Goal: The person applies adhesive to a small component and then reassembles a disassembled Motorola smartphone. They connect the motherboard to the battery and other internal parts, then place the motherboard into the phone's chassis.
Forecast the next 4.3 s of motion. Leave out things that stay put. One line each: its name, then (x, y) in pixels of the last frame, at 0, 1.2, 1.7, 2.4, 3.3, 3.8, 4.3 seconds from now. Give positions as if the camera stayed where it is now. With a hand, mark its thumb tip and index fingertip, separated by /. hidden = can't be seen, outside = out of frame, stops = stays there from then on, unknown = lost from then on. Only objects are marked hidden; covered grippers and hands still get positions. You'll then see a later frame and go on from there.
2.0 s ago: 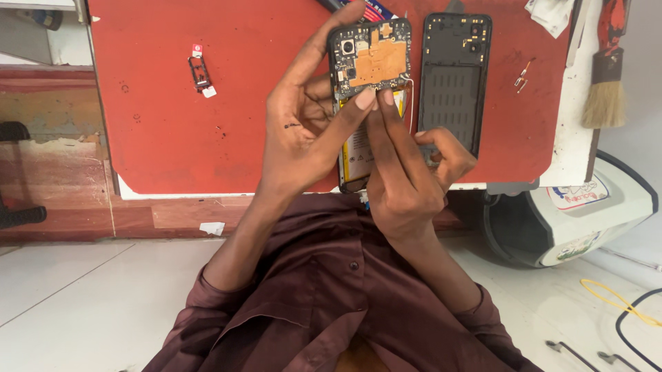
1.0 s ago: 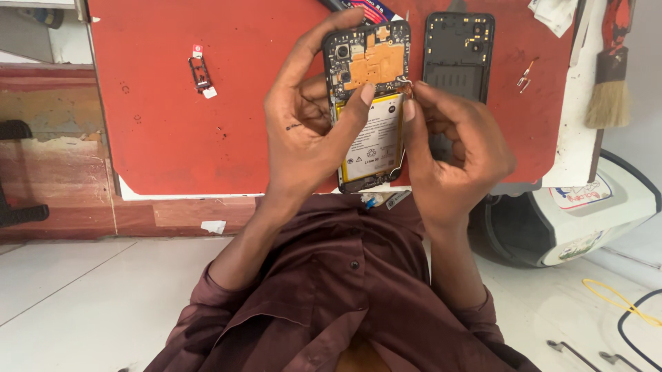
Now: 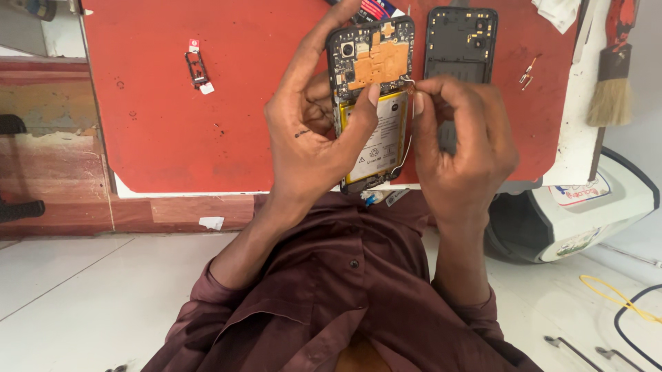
opened Motorola phone with motherboard and battery: (372, 103) (385, 113) (401, 121) (400, 133) (380, 124) (390, 128) (401, 127)
left hand: (375, 91)/(336, 2) (383, 87)/(371, 26) (400, 119)/(360, 12) (396, 116)/(380, 60) (372, 101)/(357, 51) (387, 110)/(366, 52) (394, 115)/(377, 50)
right hand: (420, 93)/(429, 92) (419, 76)/(430, 64) (444, 82)/(446, 74) (440, 102)/(447, 84) (427, 125)/(440, 59) (410, 120)/(434, 62) (416, 119)/(443, 63)

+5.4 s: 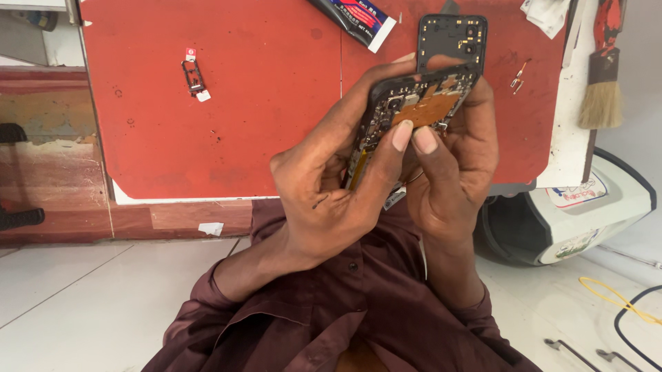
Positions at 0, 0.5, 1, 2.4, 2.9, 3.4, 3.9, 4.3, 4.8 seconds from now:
opened Motorola phone with motherboard and battery: (407, 131) (388, 127) (388, 124) (421, 135) (421, 131) (414, 135) (418, 137) (417, 137) (428, 146)
left hand: (401, 127)/(390, 60) (378, 112)/(358, 41) (373, 101)/(336, 11) (395, 127)/(296, 29) (390, 131)/(313, 53) (383, 137)/(326, 70) (386, 139)/(377, 110) (387, 139)/(384, 105) (384, 163)/(394, 147)
right hand: (427, 129)/(440, 80) (425, 126)/(427, 58) (400, 114)/(417, 54) (423, 127)/(442, 63) (407, 124)/(453, 53) (398, 126)/(482, 25) (402, 140)/(495, 26) (401, 140)/(484, 41) (408, 153)/(496, 63)

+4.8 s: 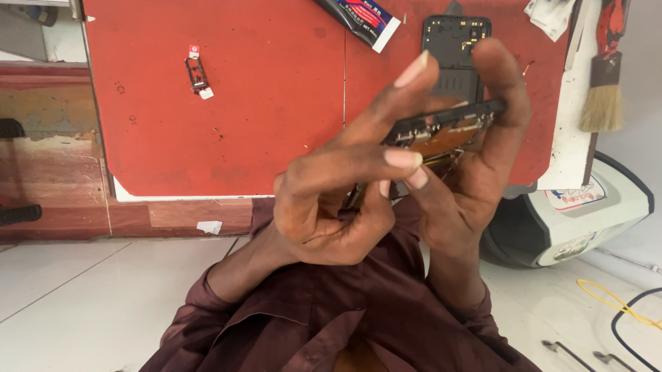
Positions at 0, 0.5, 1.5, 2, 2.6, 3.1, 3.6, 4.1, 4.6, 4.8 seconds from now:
opened Motorola phone with motherboard and battery: (432, 148) (441, 163) (471, 157) (435, 149) (407, 143) (408, 144) (390, 140) stops
left hand: (388, 165)/(399, 149) (403, 181)/(423, 195) (403, 187)/(440, 171) (397, 158)/(411, 104) (384, 149)/(382, 34) (392, 143)/(397, 50) (390, 105)/(385, 29) (389, 114)/(399, 66) (392, 127)/(409, 112) (391, 129)/(411, 125)
right hand: (411, 155)/(501, 65) (421, 177)/(525, 83) (428, 187)/(498, 118) (409, 155)/(467, 90) (405, 132)/(450, 41) (399, 132)/(435, 69) (440, 130)/(433, 50) (425, 133)/(441, 54) (424, 130)/(445, 61) (429, 135)/(448, 62)

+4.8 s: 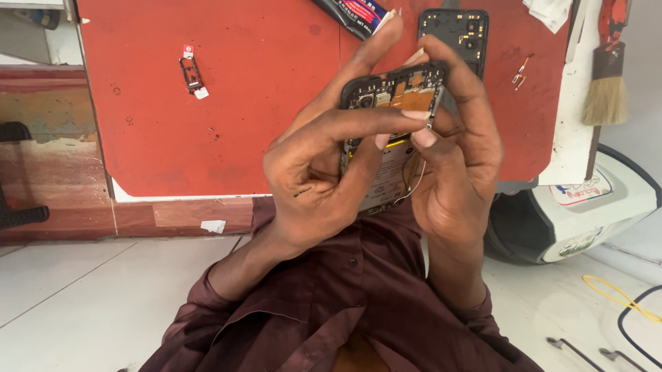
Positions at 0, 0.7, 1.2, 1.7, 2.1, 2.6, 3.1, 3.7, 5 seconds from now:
opened Motorola phone with motherboard and battery: (388, 141) (392, 134) (391, 134) (357, 115) (355, 121) (353, 122) (361, 127) stops
left hand: (384, 127)/(403, 123) (384, 145)/(416, 145) (382, 141)/(415, 142) (339, 95)/(319, 51) (349, 99)/(322, 36) (375, 112)/(328, 34) (380, 128)/(353, 64) (376, 119)/(349, 51) (381, 124)/(353, 65)
right hand: (424, 132)/(443, 58) (433, 134)/(457, 66) (424, 131)/(438, 65) (378, 166)/(408, 82) (393, 149)/(408, 92) (395, 143)/(413, 108) (412, 120)/(421, 110) (401, 148)/(412, 120) (406, 115)/(416, 118)

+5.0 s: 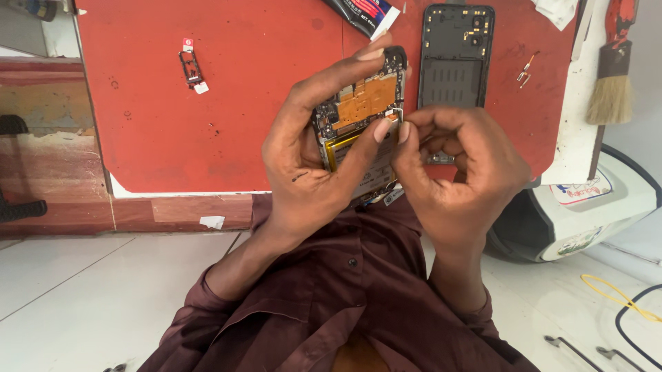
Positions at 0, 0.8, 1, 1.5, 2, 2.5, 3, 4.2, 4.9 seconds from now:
opened Motorola phone with motherboard and battery: (361, 127) (345, 135) (343, 133) (340, 134) (340, 135) (338, 135) (339, 136) (350, 137) (342, 120)
left hand: (383, 126)/(355, 66) (369, 127)/(328, 44) (370, 123)/(328, 56) (365, 127)/(329, 67) (363, 127)/(332, 74) (362, 127)/(333, 77) (364, 124)/(333, 77) (374, 129)/(341, 69) (366, 108)/(322, 31)
right hand: (407, 117)/(418, 121) (374, 158)/(391, 103) (370, 155)/(385, 104) (373, 156)/(381, 108) (371, 156)/(381, 111) (367, 154)/(377, 107) (369, 155)/(377, 110) (393, 158)/(395, 124) (418, 176)/(405, 148)

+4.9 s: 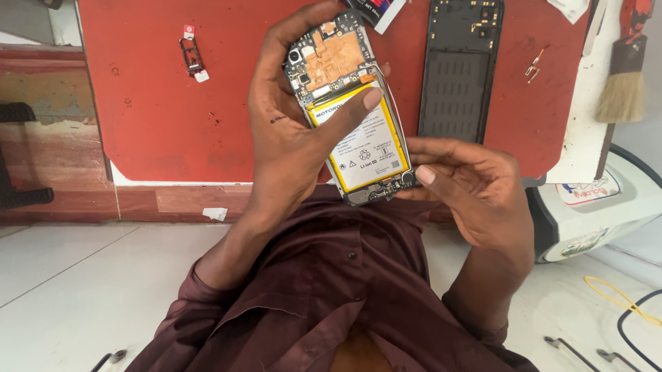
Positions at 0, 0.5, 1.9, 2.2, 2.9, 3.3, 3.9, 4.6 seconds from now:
left hand: (375, 97)/(331, 14) (381, 93)/(329, 23) (386, 119)/(320, 25) (394, 126)/(310, 20) (376, 133)/(319, 40) (383, 129)/(314, 37) (380, 128)/(311, 25) (381, 135)/(323, 43)
right hand: (425, 170)/(411, 141) (414, 162)/(407, 137) (409, 169)/(406, 140) (404, 168)/(403, 139) (414, 161)/(413, 131) (412, 155)/(413, 129) (414, 161)/(407, 141) (409, 163)/(409, 142)

